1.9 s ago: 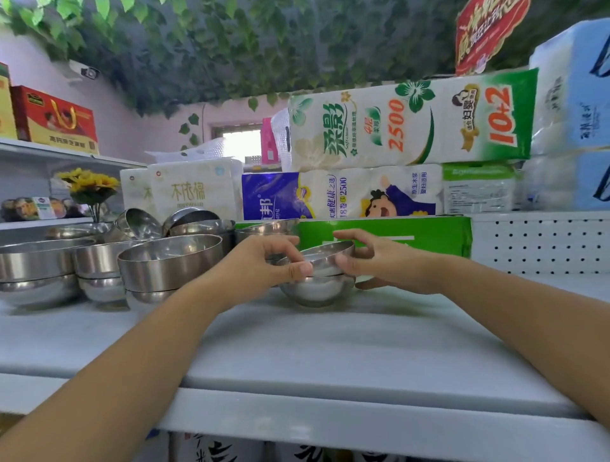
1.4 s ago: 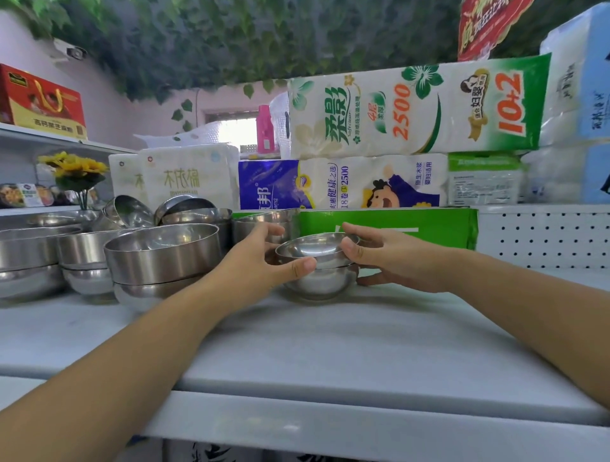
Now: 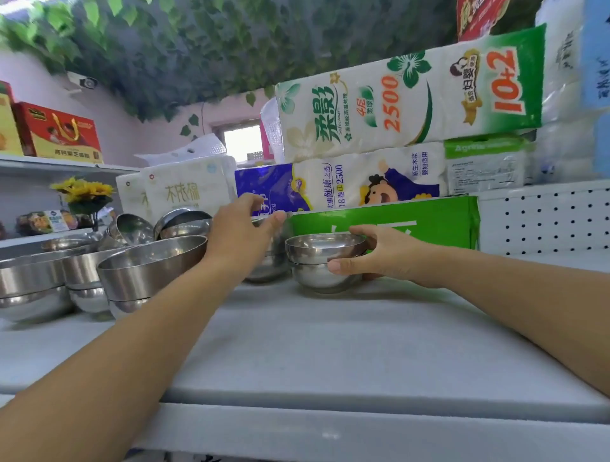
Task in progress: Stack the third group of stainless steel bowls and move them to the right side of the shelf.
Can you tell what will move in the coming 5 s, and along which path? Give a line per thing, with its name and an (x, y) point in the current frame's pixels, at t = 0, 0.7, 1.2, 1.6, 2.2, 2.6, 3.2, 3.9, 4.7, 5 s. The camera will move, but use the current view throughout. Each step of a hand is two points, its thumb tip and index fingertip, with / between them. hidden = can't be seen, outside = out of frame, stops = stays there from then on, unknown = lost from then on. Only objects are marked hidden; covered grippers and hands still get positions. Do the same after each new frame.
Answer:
small round steel bowl: (323, 277) (320, 277) (319, 276) (324, 276) (366, 269) (371, 267) (418, 228) (405, 278) (401, 278) (399, 280)
small round steel bowl: (325, 250) (322, 250) (322, 250) (326, 253) (366, 245) (370, 243) (418, 203) (404, 248) (399, 252) (398, 254)
small round steel bowl: hidden (273, 219) (276, 194) (325, 229) (365, 227) (369, 226) (418, 185) (404, 227) stops
small round steel bowl: (266, 269) (266, 269) (266, 269) (266, 269) (266, 269) (266, 269) (266, 269) (272, 260) (344, 180) (433, 203)
straight-sided steel bowl: (276, 240) (276, 240) (276, 240) (276, 240) (276, 240) (271, 239) (338, 250) (332, 261) stops
left hand: (281, 211)/(263, 200) (278, 209)/(279, 219) (269, 189)/(273, 183) (308, 225)/(314, 217) (300, 228)/(291, 209) (277, 239)/(267, 230) (336, 252)/(331, 232) (293, 260)/(270, 268) (335, 183)/(337, 180) (392, 201)/(393, 189)
right hand: (327, 268)/(340, 231) (327, 267)/(344, 229) (324, 270)/(337, 235) (332, 270)/(339, 244) (372, 263)/(372, 229) (368, 261)/(388, 205) (415, 214)/(431, 170) (422, 266)/(411, 214) (408, 254)/(408, 229) (410, 262)/(404, 238)

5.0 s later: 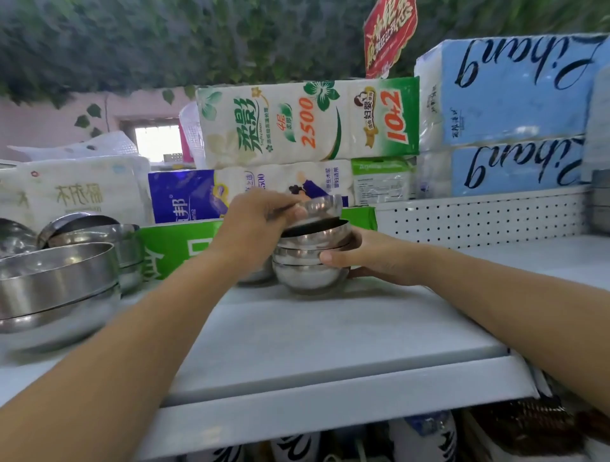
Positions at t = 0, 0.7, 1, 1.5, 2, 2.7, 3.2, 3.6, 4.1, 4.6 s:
small round steel bowl: (310, 278) (308, 278) (308, 278) (304, 279) (307, 279) (309, 279) (310, 277) (372, 252) (409, 269) (261, 309)
small round steel bowl: (310, 256) (309, 258) (307, 258) (304, 259) (307, 258) (309, 258) (311, 256) (373, 227) (406, 241) (256, 281)
small round steel bowl: (313, 236) (309, 243) (308, 243) (306, 243) (306, 240) (307, 241) (309, 240) (370, 210) (403, 224) (248, 258)
small round steel bowl: (310, 211) (296, 224) (292, 228) (291, 227) (288, 227) (297, 229) (304, 222) (400, 179) (524, 186) (282, 231)
left hand: (303, 210)/(305, 200) (300, 229)/(273, 208) (298, 230)/(272, 208) (300, 234)/(268, 203) (299, 233)/(282, 218) (301, 239)/(289, 228) (305, 239)/(280, 212) (369, 210)/(340, 185) (410, 220)/(366, 193) (225, 260)/(198, 243)
right hand: (318, 263)/(316, 243) (321, 251)/(320, 241) (321, 246)/(317, 239) (318, 268)/(306, 243) (320, 264)/(316, 241) (321, 258)/(320, 249) (317, 285)/(313, 246) (383, 257)/(370, 223) (411, 270)/(400, 239) (244, 306)/(239, 266)

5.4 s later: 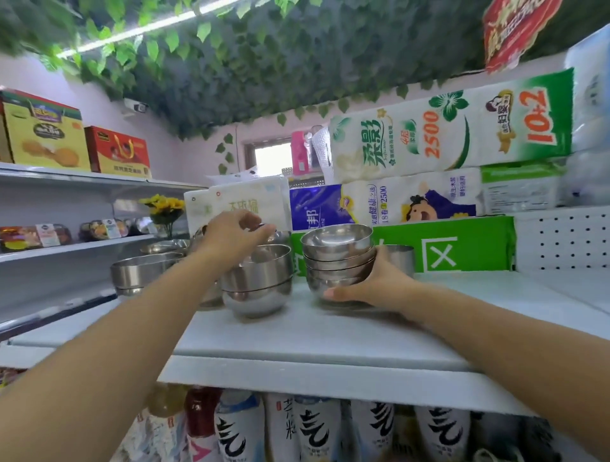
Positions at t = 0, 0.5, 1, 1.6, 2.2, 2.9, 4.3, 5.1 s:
small round steel bowl: (338, 289) (339, 291) (339, 291) (345, 292) (353, 283) outside hidden hidden
small round steel bowl: (339, 273) (339, 277) (339, 277) (347, 276) (355, 263) outside hidden hidden
small round steel bowl: (338, 261) (339, 265) (339, 264) (347, 262) (354, 250) outside hidden hidden
small round steel bowl: (337, 241) (334, 241) (334, 241) (346, 246) (352, 233) outside hidden hidden
small round steel bowl: hidden hidden (292, 205) (343, 226) (350, 215) outside hidden hidden
left hand: (275, 225)/(264, 225) (285, 235)/(273, 241) (297, 193)/(293, 201) (349, 239)/(344, 233) (368, 232)/(328, 196) outside/(560, 122) unknown
right hand: (325, 293)/(362, 252) (328, 295)/(359, 252) (331, 296)/(355, 255) (336, 298)/(357, 254) (357, 289)/(366, 260) outside unknown

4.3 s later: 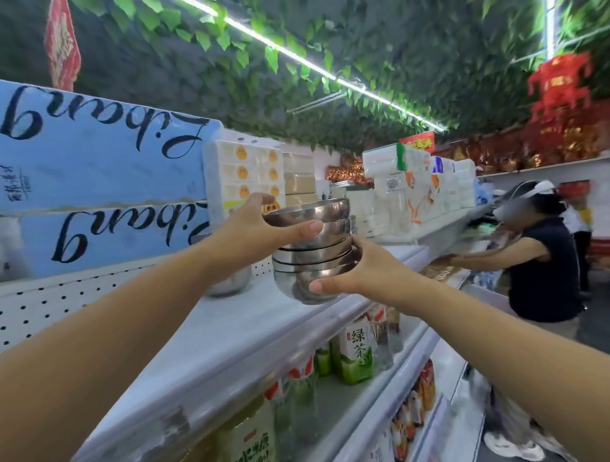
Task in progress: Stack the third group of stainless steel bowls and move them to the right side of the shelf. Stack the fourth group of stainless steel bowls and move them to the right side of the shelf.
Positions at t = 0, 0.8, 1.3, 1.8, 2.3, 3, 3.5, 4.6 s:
small round steel bowl: (315, 286) (354, 261) (338, 258) (323, 255) (318, 255) stops
small round steel bowl: (314, 266) (353, 249) (337, 247) (322, 246) (317, 246) stops
small round steel bowl: (313, 252) (353, 240) (336, 240) (321, 239) (315, 239) stops
small round steel bowl: (311, 234) (361, 225) (348, 226) (332, 226) (328, 227) (327, 229) (327, 228) (333, 228)
small round steel bowl: (308, 213) (357, 215) (345, 217) (330, 219) (327, 220) (326, 221) (325, 221) (332, 222)
left hand: (321, 223)/(280, 195) (368, 222)/(333, 212) (355, 223)/(317, 219) (329, 231)/(299, 225) (319, 249)/(308, 236) (323, 247)/(308, 230) (325, 247)/(311, 229) (259, 281)/(231, 256)
right hand: (312, 290)/(321, 250) (363, 262)/(362, 239) (350, 256)/(349, 244) (333, 252)/(329, 239) (328, 252)/(323, 230) (327, 240)/(330, 214) (327, 227)/(325, 215) (275, 279)/(266, 253)

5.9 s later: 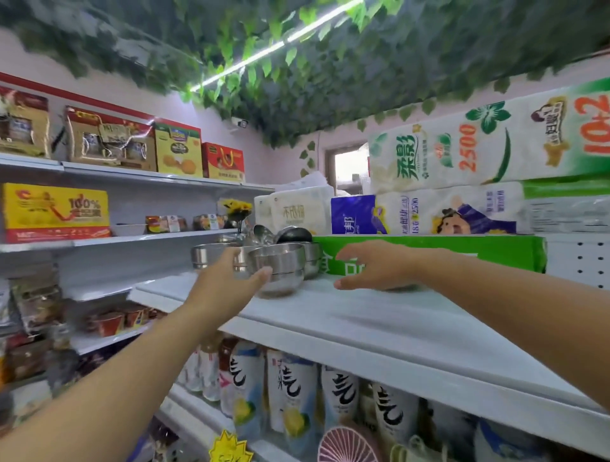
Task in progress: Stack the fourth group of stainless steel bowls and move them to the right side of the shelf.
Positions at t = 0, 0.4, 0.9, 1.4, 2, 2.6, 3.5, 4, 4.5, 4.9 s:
straight-sided steel bowl: hidden (384, 272) (381, 270) (392, 266) (343, 248) (348, 256) (356, 252) stops
straight-sided steel bowl: (277, 259) (277, 259) (279, 244) (332, 272) (342, 283) (348, 283) (351, 276) stops
straight-sided steel bowl: (309, 252) (309, 252) (309, 252) (309, 252) (309, 252) (309, 252) (307, 251) (318, 237) (354, 229) (357, 234)
left hand: (273, 267)/(244, 247) (295, 258)/(260, 244) (299, 252)/(273, 242) (351, 278)/(327, 258) (346, 279)/(318, 253) (344, 275)/(334, 276) (310, 243)/(300, 244) (316, 224)/(314, 230) (347, 222)/(348, 221) (337, 226)/(343, 219)
right hand: (335, 281)/(337, 253) (359, 264)/(368, 243) (374, 274)/(391, 267) (388, 262)/(408, 267) (357, 246)/(365, 245) (352, 257)/(372, 233) (346, 264)/(386, 234) (342, 274)/(384, 234) stops

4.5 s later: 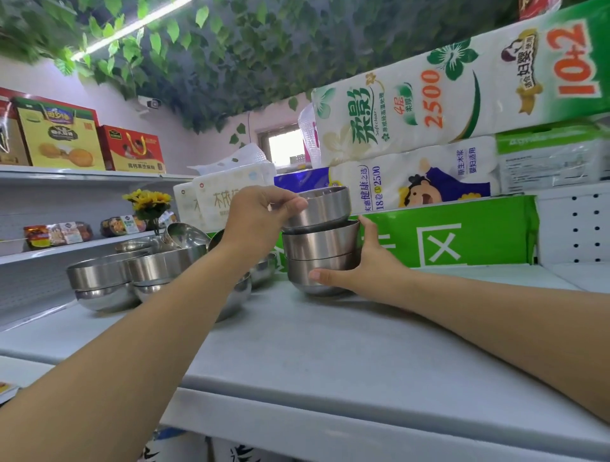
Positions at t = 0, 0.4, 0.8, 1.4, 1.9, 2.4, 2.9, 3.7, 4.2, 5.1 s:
straight-sided steel bowl: (321, 242) (320, 243) (303, 249) (286, 251) (285, 252) (287, 252) (288, 254) (297, 255) (572, 205) outside
straight-sided steel bowl: (322, 275) (320, 277) (303, 282) (289, 288) (290, 288) (290, 288) (287, 288) (291, 293) (570, 267) outside
straight-sided steel bowl: (315, 210) (321, 215) (301, 219) (281, 222) (281, 223) (281, 222) (283, 223) (284, 221) (571, 147) outside
straight-sided steel bowl: (160, 266) (160, 266) (160, 266) (170, 266) (193, 208) (263, 181) (271, 192) (272, 188) (564, 86) outside
left hand: (304, 200)/(306, 198) (290, 207)/(298, 196) (215, 215)/(215, 213) (183, 250)/(179, 262) (187, 200)/(191, 203) (239, 173)/(246, 174) (268, 199)/(254, 188) (271, 194)/(258, 180) (583, 106)/(479, 106) outside
right hand: (309, 275)/(358, 211) (308, 275)/(359, 212) (286, 281)/(341, 218) (273, 289)/(326, 218) (273, 288)/(328, 211) (281, 289)/(330, 207) (283, 289)/(328, 209) (309, 292)/(343, 210) (609, 276)/outside outside

